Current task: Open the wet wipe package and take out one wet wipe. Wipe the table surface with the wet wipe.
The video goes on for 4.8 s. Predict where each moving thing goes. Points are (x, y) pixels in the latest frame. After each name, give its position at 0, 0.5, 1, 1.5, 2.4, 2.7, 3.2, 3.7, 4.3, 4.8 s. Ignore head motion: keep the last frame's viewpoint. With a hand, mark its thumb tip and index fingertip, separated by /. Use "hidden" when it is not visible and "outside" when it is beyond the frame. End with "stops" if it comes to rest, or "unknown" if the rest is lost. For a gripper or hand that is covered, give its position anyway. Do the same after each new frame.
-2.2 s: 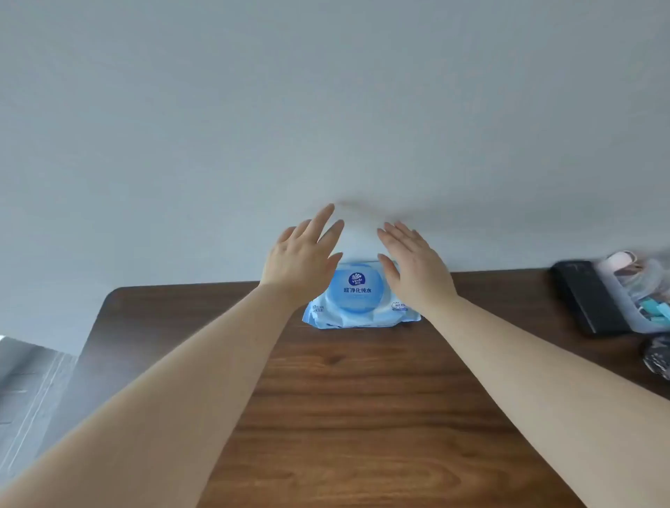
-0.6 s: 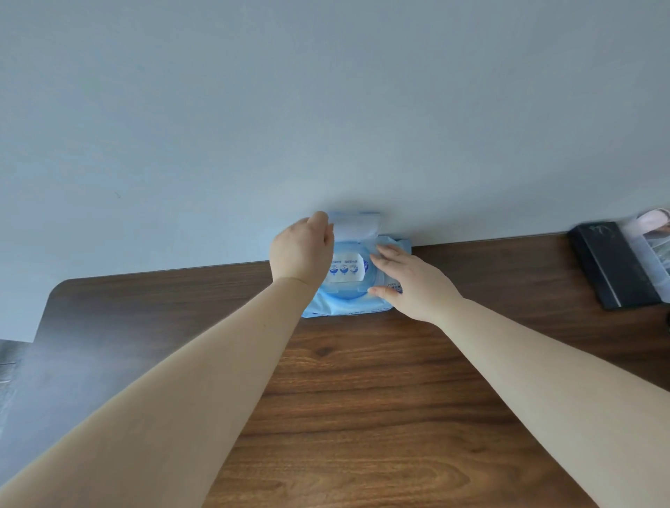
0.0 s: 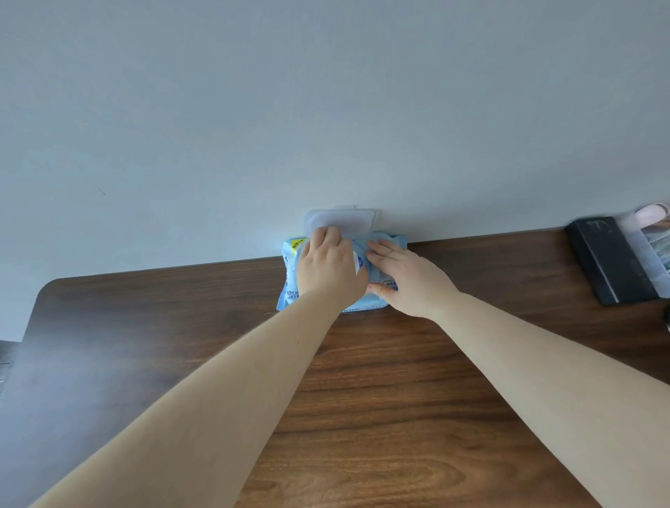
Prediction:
blue wet wipe package: (351, 272) (339, 275) (336, 273) (341, 274) stops
white wet wipe: hidden (336, 264) (326, 266) (339, 235) (318, 291) (313, 326) (285, 352) (276, 375) (255, 400) (240, 387)
left hand: (362, 258)/(344, 252) (281, 256)/(281, 264) (280, 267)/(280, 272) (277, 269)/(280, 273) (310, 279)/(295, 270) (301, 306)/(279, 312) (272, 310)/(264, 322) (230, 369)/(249, 352) (216, 387)/(241, 384) (193, 396)/(175, 360)
right hand: (365, 282)/(364, 246) (363, 268)/(376, 269) (333, 262)/(339, 262) (362, 231)/(361, 238) (306, 277)/(314, 270) (308, 298)/(309, 274) (281, 313)/(287, 316) (289, 345)/(280, 345) (252, 416)/(261, 418) (220, 400)/(224, 358)

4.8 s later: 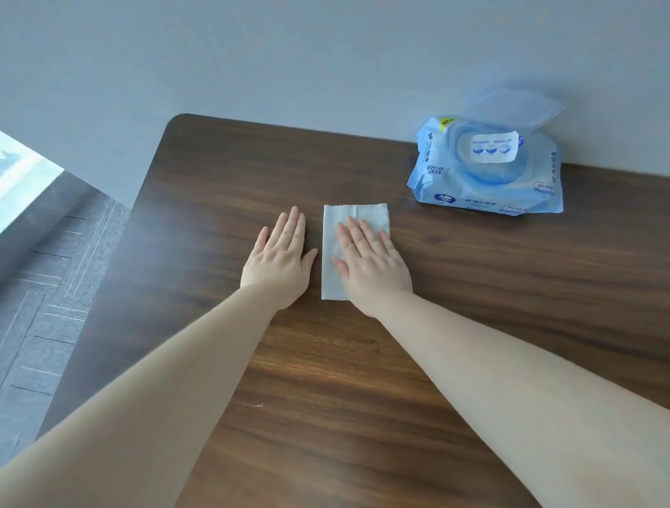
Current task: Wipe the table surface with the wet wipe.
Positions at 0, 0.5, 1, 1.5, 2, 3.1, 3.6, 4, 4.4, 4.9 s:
white wet wipe: (354, 251) (388, 251) (526, 289) (579, 304) (479, 286) (329, 248) (522, 287) (584, 318) (374, 332) (328, 332)
left hand: (310, 246)/(296, 211) (309, 246)/(296, 212) (419, 275)/(405, 228) (442, 289)/(428, 233) (436, 292)/(426, 233) (320, 299)/(282, 223) (349, 306)/(317, 228) (353, 304)/(326, 229) (336, 286)/(314, 230) (312, 288)/(294, 240)
right hand: (336, 255)/(343, 221) (371, 254)/(376, 220) (507, 286)/(519, 253) (558, 298)/(570, 267) (460, 288)/(469, 250) (305, 256)/(315, 220) (498, 285)/(518, 254) (556, 312)/(583, 286) (350, 339)/(367, 296) (302, 347)/(318, 299)

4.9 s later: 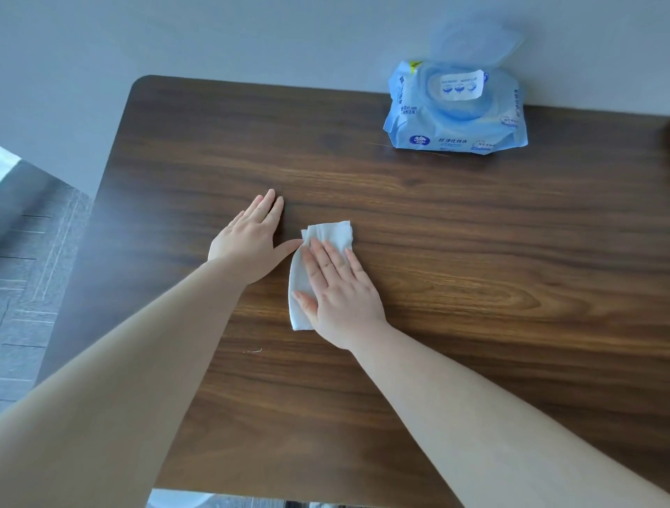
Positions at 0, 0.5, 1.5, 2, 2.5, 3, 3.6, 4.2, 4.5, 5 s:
white wet wipe: (320, 275) (418, 287) (509, 316) (322, 310) (347, 337) (587, 397) (493, 355) (302, 371) (363, 362) (582, 407)
left hand: (301, 235)/(279, 191) (348, 284)/(328, 219) (328, 298)/(310, 233) (295, 305)/(278, 240) (307, 322)/(288, 258) (360, 330)/(338, 257) (357, 332)/(341, 261) (280, 348)/(264, 285) (290, 350)/(267, 283) (375, 361)/(362, 287)
right hand: (296, 291)/(308, 245) (396, 298)/(409, 254) (484, 317)/(504, 280) (298, 325)/(310, 279) (320, 355)/(333, 303) (562, 405)/(578, 354) (465, 363)/(485, 317) (273, 391)/(288, 337) (339, 383)/(351, 327) (551, 415)/(573, 366)

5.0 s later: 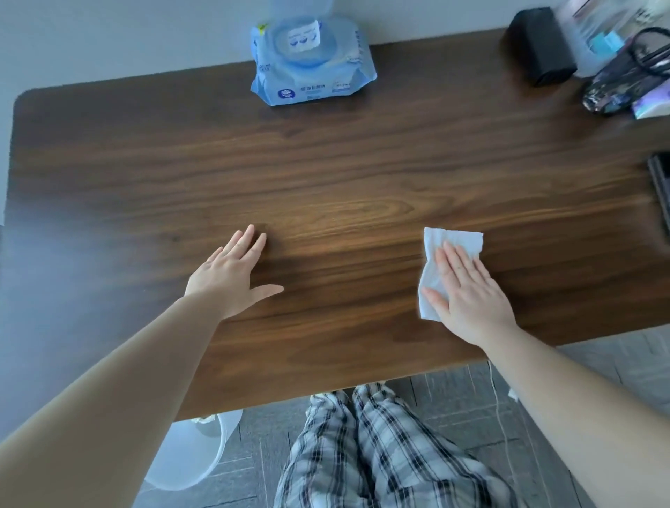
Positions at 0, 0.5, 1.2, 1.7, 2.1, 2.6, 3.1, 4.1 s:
white wet wipe: (450, 274) (433, 282) (224, 356) (398, 307) (486, 317) (373, 312) (264, 351) (192, 375)
left hand: (283, 282)/(262, 227) (302, 281)/(285, 228) (242, 284)/(225, 236) (287, 288)/(273, 236) (314, 292)/(303, 238) (271, 296)/(254, 248) (225, 322)/(205, 275) (99, 374)/(84, 347)
right hand: (428, 286)/(442, 247) (411, 296)/(427, 260) (213, 380)/(209, 334) (381, 324)/(389, 283) (464, 325)/(478, 291) (353, 331)/(363, 287) (248, 378)/(249, 331) (205, 370)/(201, 366)

